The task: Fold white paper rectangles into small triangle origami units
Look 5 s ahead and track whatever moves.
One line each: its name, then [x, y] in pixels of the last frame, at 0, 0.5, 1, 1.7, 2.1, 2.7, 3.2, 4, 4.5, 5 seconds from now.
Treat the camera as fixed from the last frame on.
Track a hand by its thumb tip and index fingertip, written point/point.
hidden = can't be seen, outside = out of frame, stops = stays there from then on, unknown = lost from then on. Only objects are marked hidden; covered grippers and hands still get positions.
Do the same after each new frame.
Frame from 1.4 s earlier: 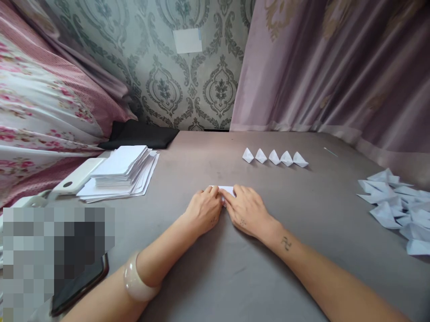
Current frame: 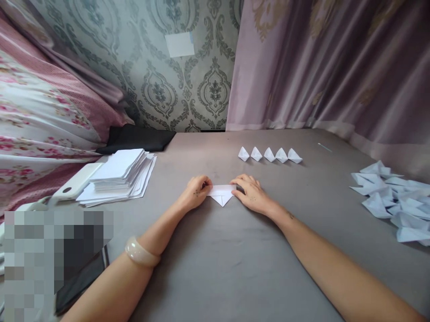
left hand: [211, 187]/[211, 189] [217, 190]/[216, 193] [212, 191]/[210, 193] [213, 193]/[210, 196] [212, 192]/[206, 200] [211, 192]/[204, 198] [211, 193]/[203, 200] [212, 193]/[204, 200] [208, 193]/[212, 185] [215, 207]/[219, 204]
right hand: [234, 191]/[230, 187] [235, 190]/[230, 188] [237, 187]/[233, 192] [234, 190]/[237, 196] [234, 190]/[240, 198] [233, 190]/[239, 198] [235, 190]/[245, 198] [235, 193]/[245, 198] [236, 191]/[240, 187] [225, 202]/[221, 196]

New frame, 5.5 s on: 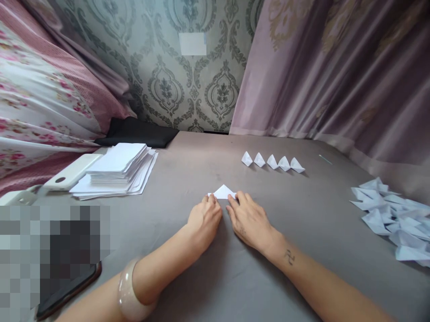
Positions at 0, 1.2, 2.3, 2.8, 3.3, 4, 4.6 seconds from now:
white folded paper piece: [224, 193] [235, 183] [224, 185] [225, 183] [225, 183] [225, 177] [217, 175]
left hand: [213, 215]/[219, 204] [228, 187]/[231, 189] [220, 181]/[225, 172] [222, 186]/[228, 179] [224, 184]/[229, 178] [224, 184]/[228, 180] [213, 180]/[216, 171]
right hand: [229, 207]/[227, 198] [247, 182]/[249, 179] [221, 170]/[224, 171] [221, 173]/[222, 179] [222, 171]/[223, 180] [222, 171]/[223, 180] [218, 176]/[210, 175]

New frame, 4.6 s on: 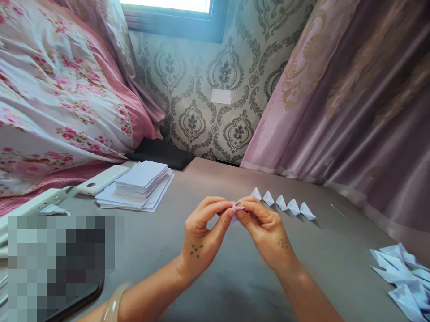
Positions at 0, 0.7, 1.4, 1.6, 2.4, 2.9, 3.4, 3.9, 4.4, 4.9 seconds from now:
white folded paper piece: [236, 210] [233, 213] [234, 225] [232, 225] [229, 222] [231, 220] [232, 220] [232, 219] [232, 220] [235, 221]
left hand: [233, 214]/[237, 207] [228, 211]/[232, 213] [234, 209]/[235, 207] [232, 208]/[232, 206] [227, 205]/[228, 206] [234, 210]/[231, 200] [234, 212]/[235, 202] [232, 212]/[234, 202] [232, 214]/[236, 202] [233, 216]/[238, 205]

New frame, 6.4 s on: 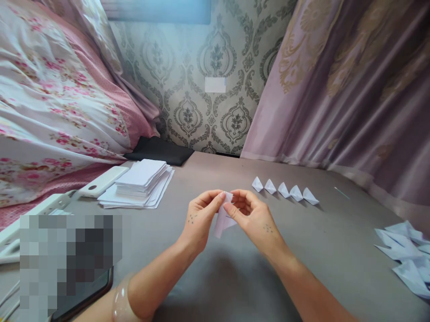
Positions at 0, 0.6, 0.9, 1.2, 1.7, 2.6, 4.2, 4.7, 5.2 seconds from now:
white folded paper piece: [225, 216] [226, 218] [228, 217] [227, 217] [223, 218] [229, 223] [250, 224] [230, 201] [231, 207]
left hand: [225, 196]/[227, 197] [226, 196]/[227, 200] [226, 197]/[227, 200] [225, 197]/[226, 201] [224, 197]/[226, 200] [228, 200]/[229, 202] [239, 224]/[252, 221] [228, 198]/[228, 197] [231, 201]/[232, 202]
right hand: [225, 203]/[229, 197] [227, 201]/[227, 199] [228, 200]/[226, 197] [227, 202]/[223, 194] [232, 210]/[218, 193] [229, 201]/[226, 205] unknown

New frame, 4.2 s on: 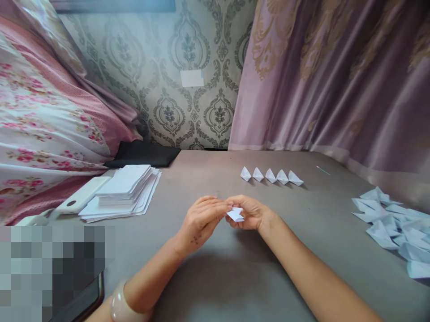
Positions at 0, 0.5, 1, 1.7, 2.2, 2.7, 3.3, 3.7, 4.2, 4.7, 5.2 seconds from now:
white folded paper piece: [235, 214] [216, 195] [217, 200] [212, 205] [212, 202] [212, 200] [216, 205] stops
left hand: [225, 215]/[236, 210] [213, 192]/[214, 190] [215, 195]/[218, 195] [207, 190]/[211, 189] [213, 195]/[212, 187] [215, 196]/[215, 186] [217, 198]/[219, 186] [217, 199]/[219, 187] [218, 200]/[222, 189] [219, 203]/[225, 190] [219, 199]/[220, 191]

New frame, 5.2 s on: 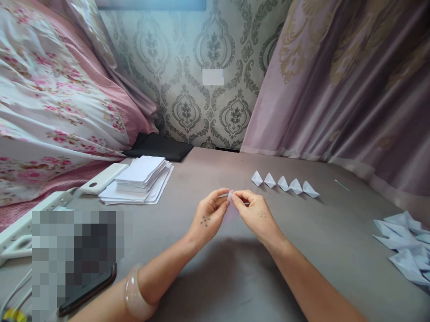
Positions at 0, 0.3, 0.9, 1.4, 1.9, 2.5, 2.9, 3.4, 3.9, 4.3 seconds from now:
white folded paper piece: [231, 207] [230, 209] [227, 210] [226, 212] [225, 211] [222, 212] [223, 215] [227, 211] [228, 205] [229, 196]
left hand: [233, 201]/[234, 192] [233, 198]/[232, 195] [224, 191]/[224, 190] [225, 192]/[224, 193] [225, 193]/[224, 196] [224, 193]/[224, 195] [225, 192]/[225, 196] [227, 194]/[230, 198] [229, 203]/[231, 204] [224, 195]/[216, 187]
right hand: [232, 194]/[227, 199] [232, 195]/[228, 200] [224, 201]/[223, 195] [225, 198]/[224, 194] [224, 198]/[223, 191] [229, 204]/[219, 189] [229, 195]/[221, 194] [230, 194]/[229, 194] [235, 196]/[234, 193] [241, 191]/[240, 191]

